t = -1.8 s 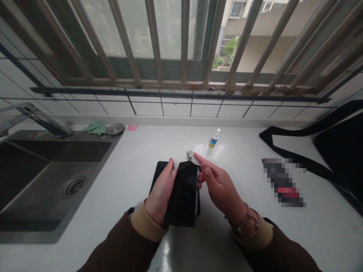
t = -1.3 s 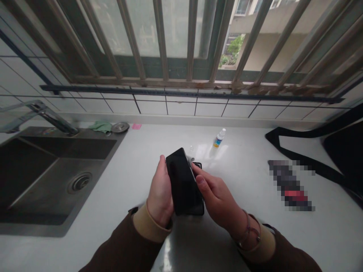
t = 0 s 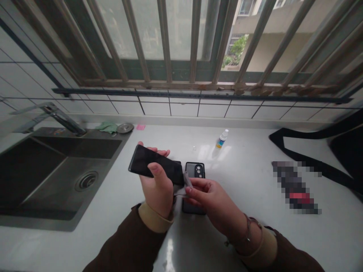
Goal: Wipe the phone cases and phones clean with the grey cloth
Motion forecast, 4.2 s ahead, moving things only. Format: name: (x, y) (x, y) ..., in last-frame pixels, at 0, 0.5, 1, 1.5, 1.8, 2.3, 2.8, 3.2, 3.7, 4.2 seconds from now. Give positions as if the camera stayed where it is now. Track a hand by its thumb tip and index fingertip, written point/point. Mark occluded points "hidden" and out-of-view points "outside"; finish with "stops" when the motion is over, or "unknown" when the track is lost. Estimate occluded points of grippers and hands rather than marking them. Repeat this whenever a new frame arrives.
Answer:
grey cloth: (187, 184) (209, 161) (199, 166) (191, 173) (184, 191) (177, 203) (178, 193) (217, 157) (228, 158) (232, 161)
black smartphone: (157, 166) (189, 189) (190, 204) (186, 210) (190, 214) (185, 181) (176, 176) (177, 176) (182, 178) (197, 189)
left hand: (149, 158)/(144, 147) (178, 155)/(205, 167) (193, 162)/(212, 192) (193, 163)/(209, 179) (197, 167)/(205, 172) (178, 158)/(193, 163) (170, 154)/(183, 151) (169, 152)/(184, 149) (172, 152)/(189, 151) (182, 157)/(203, 160)
right hand: (184, 190)/(179, 186) (212, 163)/(209, 161) (207, 173)/(200, 168) (199, 185)/(189, 184) (195, 197)/(184, 197) (186, 230)/(177, 233) (196, 208)/(185, 208) (223, 161)/(216, 161) (233, 155)/(232, 151) (204, 169)/(189, 170)

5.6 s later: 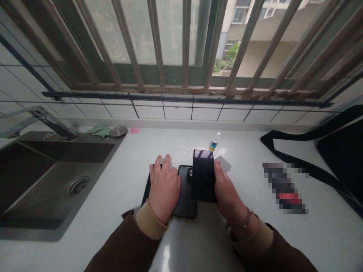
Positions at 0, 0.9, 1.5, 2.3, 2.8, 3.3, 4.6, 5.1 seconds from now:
black smartphone: (204, 176) (198, 181) (199, 184) (201, 193) (183, 166) (184, 166) (199, 185) (203, 187)
black phone case: (186, 192) (186, 174) (198, 184) (200, 193) (183, 167) (184, 167) (199, 185) (203, 187)
smartphone with clear case: (147, 189) (147, 189) (147, 189) (147, 189) hidden hidden (179, 178) (189, 176)
left hand: (178, 175)/(176, 176) (189, 169)/(192, 170) (191, 170)/(196, 169) (196, 173)/(197, 182) (172, 157)/(174, 163) (171, 156)/(174, 163) (186, 172)/(177, 158) (195, 178)/(189, 158)
right hand: (216, 159)/(200, 161) (198, 171)/(205, 158) (210, 163)/(201, 170) (210, 161)/(206, 176) (202, 167)/(201, 186) (188, 179)/(190, 178) (203, 174)/(206, 177) (199, 169)/(197, 183)

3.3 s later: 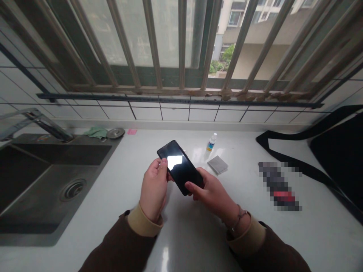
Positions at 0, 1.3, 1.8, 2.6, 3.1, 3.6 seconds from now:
black smartphone: (180, 167) (196, 185) (199, 187) stops
black phone case: (180, 168) (196, 185) (199, 187) stops
smartphone with clear case: hidden (176, 178) (185, 177) (186, 193) (186, 182) (183, 160)
left hand: (168, 157)/(171, 164) (184, 172)/(174, 159) (192, 179)/(186, 159) (183, 164)/(191, 171) (172, 158)/(176, 164) (159, 156)/(165, 155)
right hand: (186, 179)/(188, 179) (201, 174)/(204, 178) (196, 170)/(194, 183) (199, 169)/(197, 184) (191, 174)/(190, 188) (193, 172)/(192, 168)

